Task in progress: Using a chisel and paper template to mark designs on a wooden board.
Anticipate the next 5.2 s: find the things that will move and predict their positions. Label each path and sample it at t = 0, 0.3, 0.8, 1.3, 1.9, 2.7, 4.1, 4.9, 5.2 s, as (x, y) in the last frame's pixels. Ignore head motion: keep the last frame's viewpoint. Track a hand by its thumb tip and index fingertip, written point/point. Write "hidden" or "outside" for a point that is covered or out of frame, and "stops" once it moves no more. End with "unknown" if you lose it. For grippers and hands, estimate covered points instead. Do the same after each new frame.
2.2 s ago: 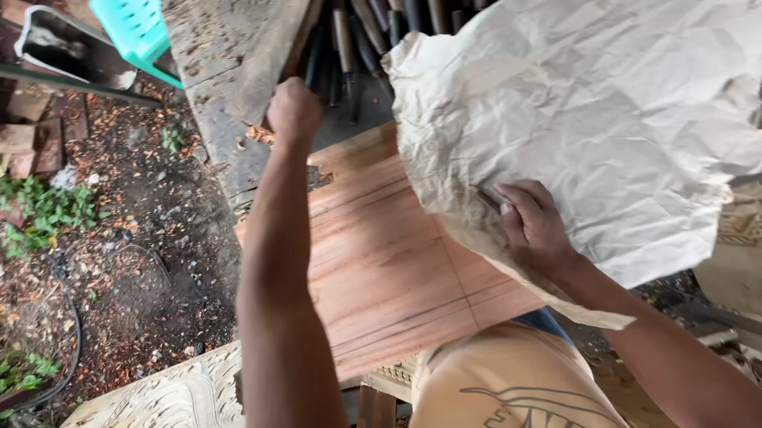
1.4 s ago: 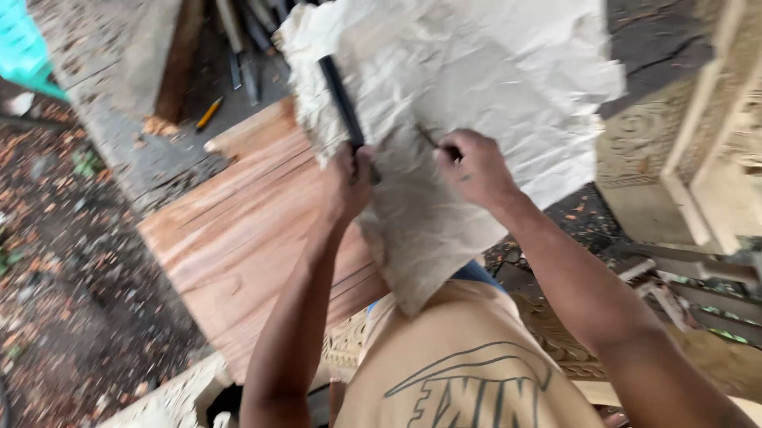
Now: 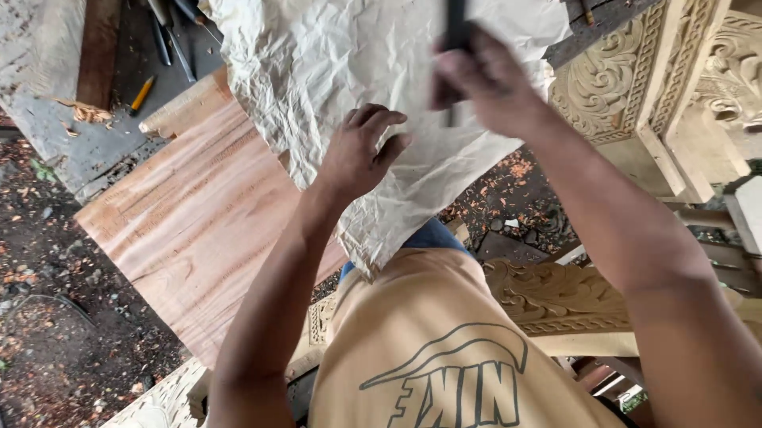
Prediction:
large crumpled paper sheet: (381, 89) (387, 79) (382, 80) (378, 81) (371, 79) (350, 95) (398, 108) (411, 114) (400, 112)
flat chisel with long black handle: (454, 42) (573, 90) (599, 79) (553, 18) outside (532, 59) (562, 123) (510, 126) (507, 118)
left hand: (405, 141)/(400, 119) (410, 191)/(398, 125) (399, 200)/(384, 136) (409, 60)/(392, 18) (409, 97)/(354, 35) (380, 130)/(336, 44) (428, 203)/(438, 127) (411, 222)/(415, 154) (409, 218)/(404, 164)
right hand: (449, 58)/(438, 57) (548, 110)/(558, 108) (575, 100)/(572, 83) (524, 27)/(516, 30) (436, 0)/(438, 9) (503, 95)/(499, 76) (543, 129)/(549, 92) (490, 175)/(481, 135) (489, 162)/(475, 127)

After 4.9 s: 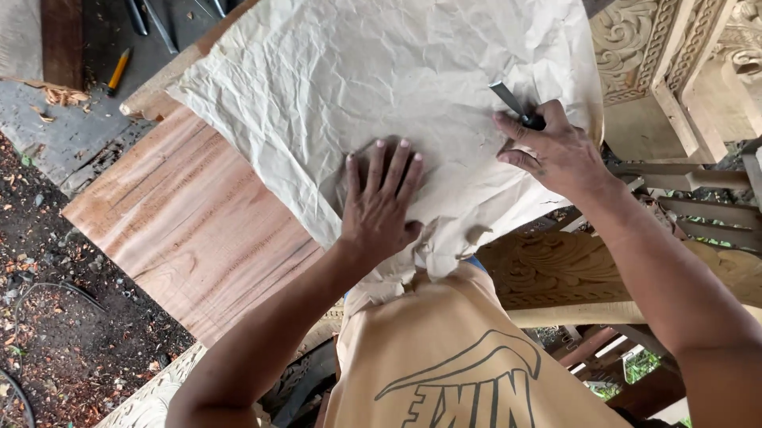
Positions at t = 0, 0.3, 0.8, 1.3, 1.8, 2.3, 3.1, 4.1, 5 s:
large crumpled paper sheet: (411, 107) (399, 108) (397, 115) (422, 133) (408, 135) (363, 123) stops
flat chisel with long black handle: (522, 112) (519, 103) (527, 91) (533, 95) (526, 77) (504, 70) (470, 98) (461, 92) (463, 89)
left hand: (420, 226)/(419, 154) (419, 224)/(409, 167) (354, 266)/(309, 200) (350, 277)/(301, 211) (347, 260)/(302, 205) (332, 263)/(289, 208) (329, 258)/(288, 207) (326, 251)/(285, 206) (323, 253)/(285, 209)
right hand: (502, 166)/(489, 124) (500, 152)/(483, 116) (510, 132)/(499, 109) (512, 138)/(508, 117) (513, 124)/(508, 100) (490, 125)/(482, 97) (464, 147)/(450, 125) (462, 141)/(444, 121) (470, 144)/(451, 121)

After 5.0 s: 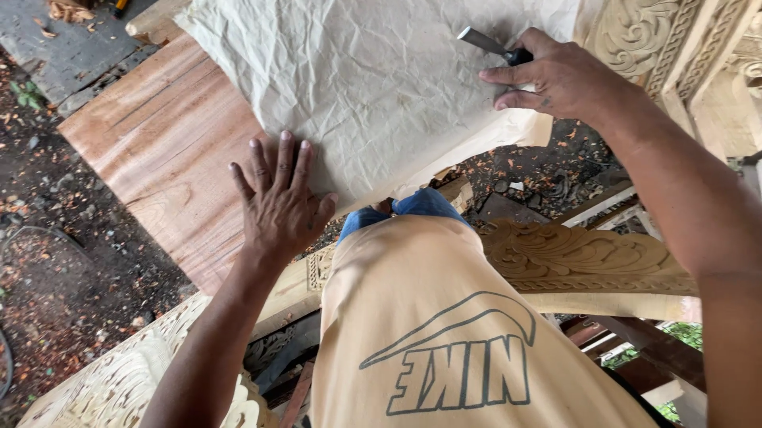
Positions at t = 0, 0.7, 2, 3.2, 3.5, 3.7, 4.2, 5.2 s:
large crumpled paper sheet: (393, 71) (406, 79) (407, 79) (398, 66) (399, 56) (397, 57) (402, 49) (389, 59)
flat chisel with long black handle: (505, 51) (511, 48) (513, 46) (516, 49) (546, 24) (596, 2) (521, 121) (516, 123)
left hand: (334, 198)/(303, 145) (350, 203)/(349, 187) (357, 200)/(351, 193) (494, 121)/(499, 100) (479, 123)/(486, 101) (477, 125)/(485, 101) (474, 130)/(466, 85) (434, 101)/(506, 54)
right hand: (502, 111)/(486, 84) (512, 110)/(494, 78) (510, 105)/(497, 78) (513, 110)/(495, 78) (537, 92)/(523, 59) (564, 72)/(567, 21) (510, 134)/(532, 101) (512, 132)/(517, 104)

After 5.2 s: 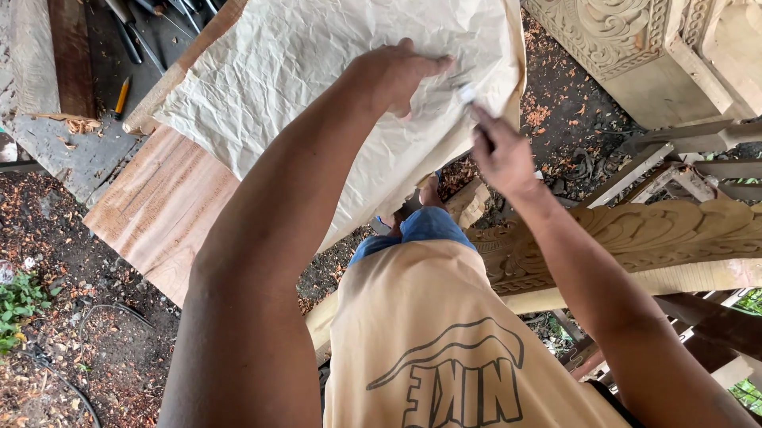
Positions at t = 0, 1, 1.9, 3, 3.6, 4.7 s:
large crumpled paper sheet: (351, 89) (355, 89) (365, 88) (357, 77) (318, 75) (350, 94)
flat chisel with long black handle: (479, 122) (424, 167) (355, 240) (535, 78) (397, 62) (360, 35)
left hand: (396, 120)/(453, 61) (384, 114)/(456, 52) (389, 115)/(459, 48) (389, 125)/(451, 54) (430, 130)/(438, 90) (423, 183)/(381, 180)
right hand: (478, 131)/(474, 104) (417, 188)/(410, 162) (368, 253)/(344, 228) (533, 84)/(534, 51) (392, 25)/(365, 19) (341, 109)/(335, 104)

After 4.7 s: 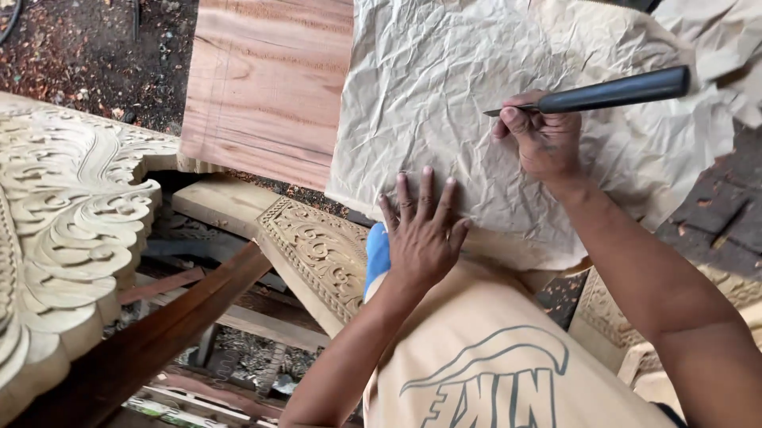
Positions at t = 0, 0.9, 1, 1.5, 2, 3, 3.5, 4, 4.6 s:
large crumpled paper sheet: (512, 113) (471, 166) (465, 164) (470, 170) (477, 169) (481, 169) (478, 171) (480, 171) (483, 177)
flat chisel with long black handle: (592, 96) (348, 146) (307, 168) (294, 191) (294, 198) (304, 195) (311, 197) (321, 203) (342, 199)
left hand: (467, 222)/(451, 181) (377, 262)/(344, 241) (375, 260)/(340, 240) (378, 259)/(337, 239) (383, 255)/(331, 238) stops
right hand: (506, 111)/(509, 103) (335, 208)/(330, 201) (311, 217)/(309, 212) (307, 217)/(305, 212) (307, 219)/(307, 215) (311, 211)/(319, 201) (326, 216)/(334, 205) (333, 226)/(334, 223) (353, 226)/(355, 224)

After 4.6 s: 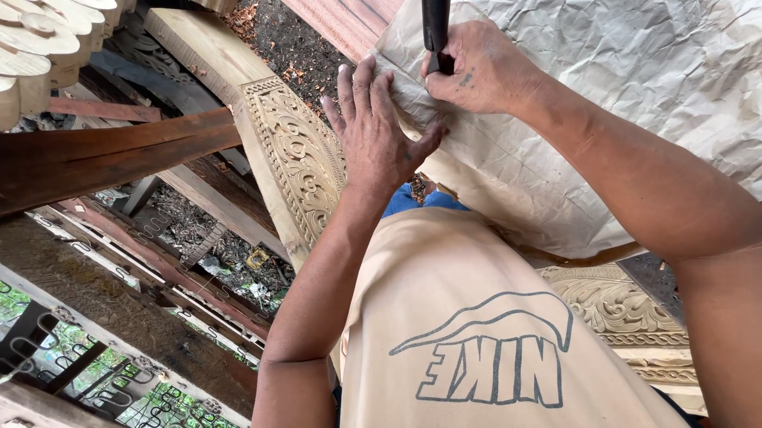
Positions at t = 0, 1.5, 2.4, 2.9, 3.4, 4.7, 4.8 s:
large crumpled paper sheet: (583, 105) (590, 105) (577, 107) (571, 108) (570, 111) (643, 95) (644, 98)
flat chisel with long black handle: (436, 27) (506, 57) (535, 90) (560, 112) (584, 138) outside (742, 281)
left hand: (442, 130)/(383, 70) (470, 147)/(459, 93) (488, 168)/(482, 107) (506, 190)/(475, 110) (507, 192)/(474, 112) (464, 83)/(479, 27) (468, 103)/(495, 42)
right hand: (429, 72)/(429, 74) (486, 124)/(484, 119) (515, 156)/(511, 151) (533, 172)/(527, 162) (554, 193)/(550, 185) (659, 236)/(669, 234) (637, 219)/(648, 217)

